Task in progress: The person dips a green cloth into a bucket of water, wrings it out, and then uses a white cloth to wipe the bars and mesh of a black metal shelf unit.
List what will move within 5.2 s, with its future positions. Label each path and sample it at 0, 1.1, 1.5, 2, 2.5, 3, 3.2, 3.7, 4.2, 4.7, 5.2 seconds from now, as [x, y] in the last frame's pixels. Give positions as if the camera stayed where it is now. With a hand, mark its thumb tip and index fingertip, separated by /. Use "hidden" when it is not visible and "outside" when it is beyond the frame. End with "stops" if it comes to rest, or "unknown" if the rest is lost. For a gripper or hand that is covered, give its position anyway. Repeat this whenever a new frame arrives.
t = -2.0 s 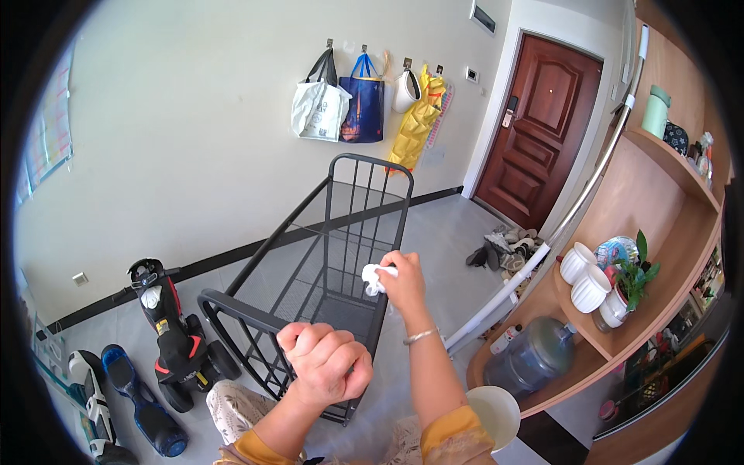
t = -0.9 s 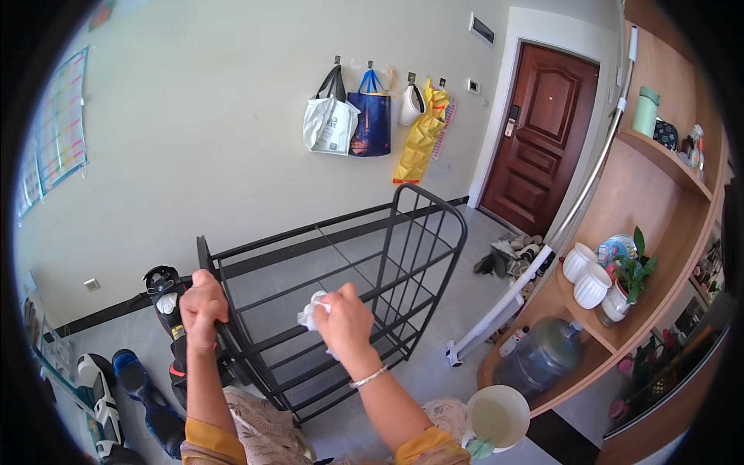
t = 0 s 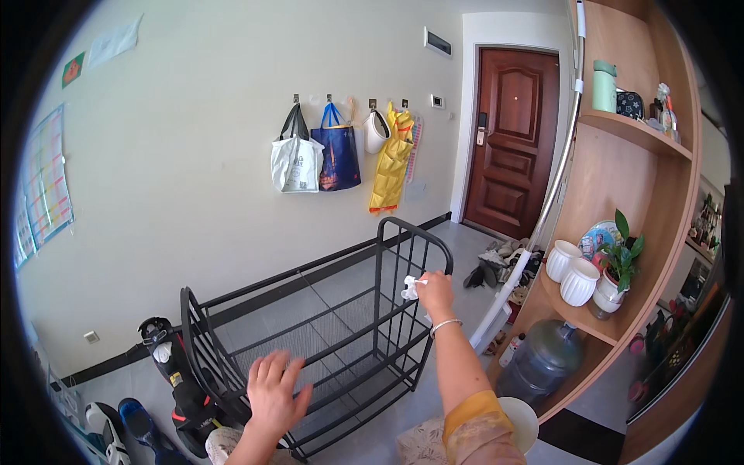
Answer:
black metal shelf unit: [320, 331] [330, 355] [326, 349] stops
white wiping cloth: [412, 287] [393, 383] [430, 320] [424, 323] [372, 300] [379, 314] [316, 322] [312, 385] [273, 322] [319, 412] [339, 415]
left hand: [306, 384]/[299, 364] [370, 388]/[358, 341] [424, 348]/[425, 324] [402, 341]/[407, 316] [402, 338]/[404, 311] [371, 319]/[355, 296] [368, 331]/[358, 303] [333, 352]/[317, 321] [310, 368]/[305, 338] [289, 359]/[280, 343] [310, 429]/[318, 408]
right hand: [419, 285]/[421, 283] [406, 372]/[405, 369] [433, 327]/[423, 315] [425, 320]/[416, 315] [392, 298]/[380, 294] [380, 314]/[368, 310] [349, 307]/[338, 300] [316, 336]/[303, 331] [286, 323]/[275, 321] [322, 400]/[301, 396] [342, 413]/[338, 396]

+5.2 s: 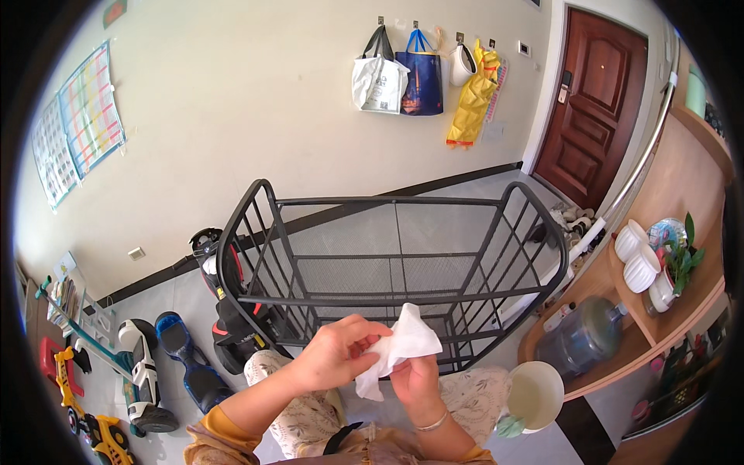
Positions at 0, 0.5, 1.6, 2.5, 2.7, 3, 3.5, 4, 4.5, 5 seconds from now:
white wiping cloth: [403, 345] [391, 356] [386, 329] [331, 280] [306, 254] [305, 231] [359, 291] [396, 253] [419, 297] [442, 301]
white wiping cloth: hidden [349, 378] [273, 248] [305, 285] [306, 283] [309, 285] [335, 262] [392, 225] [409, 273] [461, 269]
left hand: [375, 358]/[389, 335] [350, 352]/[361, 345] [275, 282]/[270, 283] [310, 301]/[308, 279] [312, 304]/[309, 281] [313, 299]/[307, 276] [335, 288]/[336, 257] [394, 245]/[392, 219] [397, 301]/[410, 277] [446, 298]/[455, 270]
right hand: [408, 343]/[407, 324] [411, 344]/[396, 331] [408, 309]/[394, 300] [336, 278]/[316, 265] [329, 253]/[308, 244] [326, 221]/[310, 212] [386, 285]/[364, 267] [405, 243]/[390, 228] [428, 290]/[413, 271] [457, 290]/[449, 267]

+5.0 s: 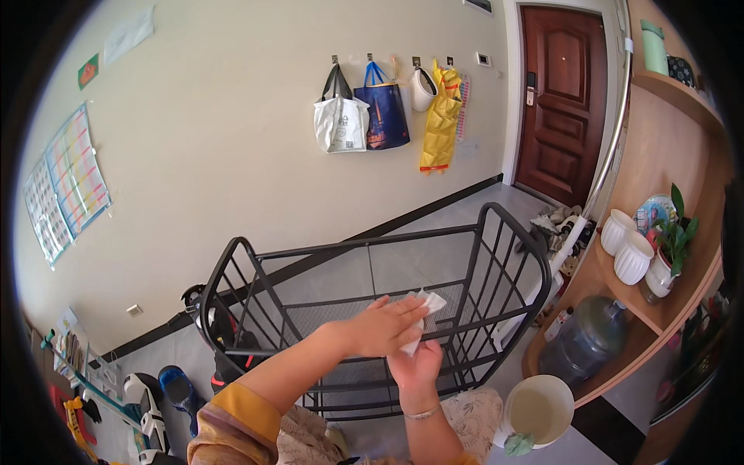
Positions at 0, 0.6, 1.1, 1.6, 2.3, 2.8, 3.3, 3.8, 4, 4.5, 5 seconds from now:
white wiping cloth: [413, 338] [455, 270] [498, 333] [397, 328] [446, 340] [438, 349] [405, 338] [426, 341] [453, 312] [362, 308] [368, 351]
white wiping cloth: [428, 305] [436, 246] [508, 319] [431, 328] [437, 360] [424, 367] [379, 344] [355, 356] [351, 356] [360, 356] [356, 367]
left hand: [415, 336]/[423, 306] [432, 276]/[431, 251] [486, 355]/[499, 322] [411, 366]/[425, 345] [433, 387]/[436, 366] [421, 385]/[418, 362] [388, 367]/[384, 347] [389, 375]/[375, 353] [393, 375]/[379, 355] [396, 377]/[380, 357] [384, 393]/[381, 380]
right hand: [428, 325]/[416, 303] [470, 269]/[460, 254] [497, 340]/[495, 316] [414, 360]/[400, 341] [443, 370]/[448, 352] [442, 373]/[444, 357] [407, 362]/[406, 350] [438, 362]/[437, 348] [456, 334]/[463, 318] [370, 327]/[366, 312] [381, 367]/[377, 361]

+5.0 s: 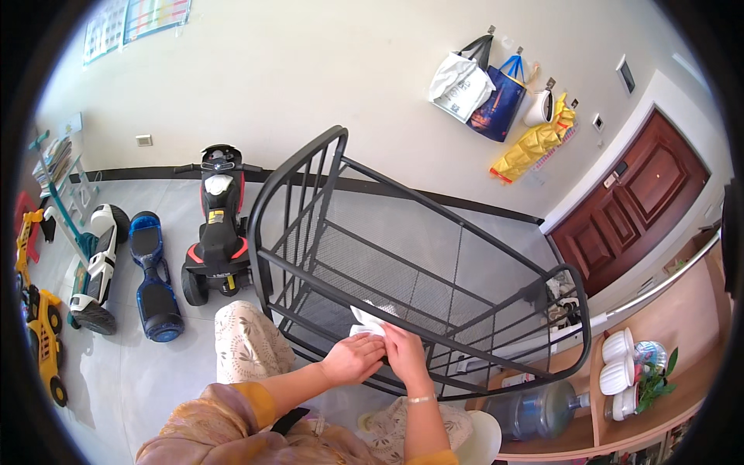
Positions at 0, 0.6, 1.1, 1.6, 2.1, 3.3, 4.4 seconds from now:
white wiping cloth: [381, 314] [396, 309] [345, 275] [354, 330] [453, 368] [481, 326] [374, 330]
white wiping cloth: [365, 324] [361, 269] [326, 269] [336, 317] [439, 356] [469, 328] [359, 315]
left hand: [378, 364]/[383, 350] [373, 294]/[377, 275] [334, 305]/[334, 279] [333, 353]/[336, 332] [419, 383]/[434, 368] [459, 359]/[468, 339] [353, 354]/[356, 323]
right hand: [385, 336]/[383, 328] [394, 331]/[401, 318] [339, 302]/[341, 282] [346, 359]/[345, 337] [439, 391]/[445, 376] [469, 339]/[481, 328] [362, 359]/[365, 340]

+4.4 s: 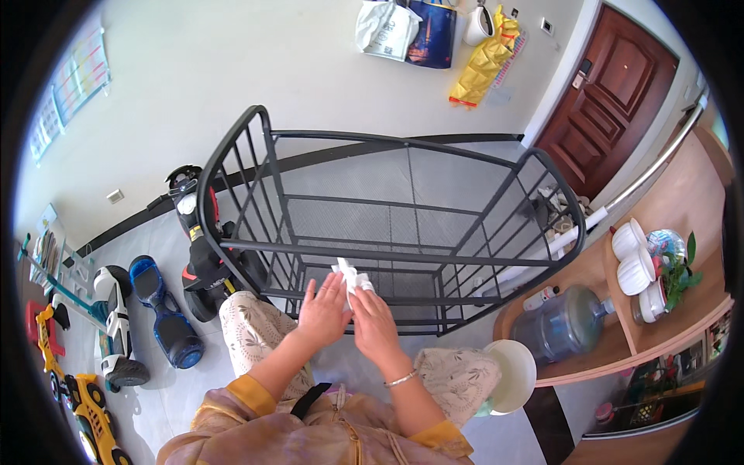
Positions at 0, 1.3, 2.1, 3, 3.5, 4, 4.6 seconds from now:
black metal shelf unit: [387, 229] [387, 229] [387, 204] [392, 195] [390, 201] [388, 213] [395, 233]
white wiping cloth: [360, 282] [448, 275] [498, 286] [482, 271] [478, 280] [475, 289] [471, 314]
white wiping cloth: [344, 273] [374, 277] [371, 221] [284, 206] [325, 244] [354, 279] [353, 283]
left hand: [349, 313]/[344, 282] [361, 293]/[375, 274] [360, 229]/[372, 214] [289, 228]/[283, 200] [322, 263]/[326, 242] [350, 289]/[354, 283] [347, 292]/[351, 287]
right hand: [357, 316]/[354, 295] [442, 300]/[441, 283] [500, 283]/[503, 280] [474, 275]/[482, 268] [473, 285]/[481, 273] [467, 295]/[472, 285] [465, 318]/[467, 310]

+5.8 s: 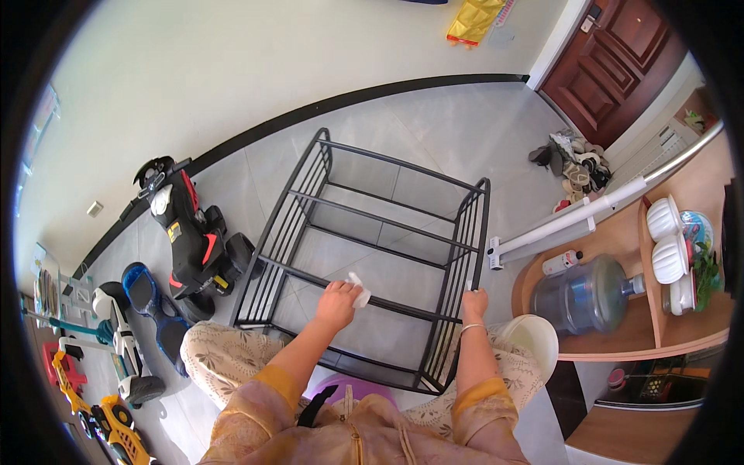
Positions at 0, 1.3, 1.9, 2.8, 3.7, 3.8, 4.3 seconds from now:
white wiping cloth: [470, 286] [406, 299] [306, 261] [435, 358] [306, 345] [305, 345] [387, 367]
white wiping cloth: [358, 291] [385, 291] [277, 250] [428, 345] [284, 325] [280, 324] [374, 356]
left hand: [350, 304]/[359, 290] [376, 322]/[387, 298] [283, 275]/[280, 252] [423, 371]/[426, 351] [301, 351]/[293, 332] [300, 350]/[291, 331] [376, 379]/[376, 362]
right hand: [468, 291]/[471, 288] [398, 308]/[399, 295] [299, 277]/[295, 264] [437, 355]/[435, 353] [315, 354]/[308, 343] [315, 355]/[307, 343] [388, 376]/[381, 369]

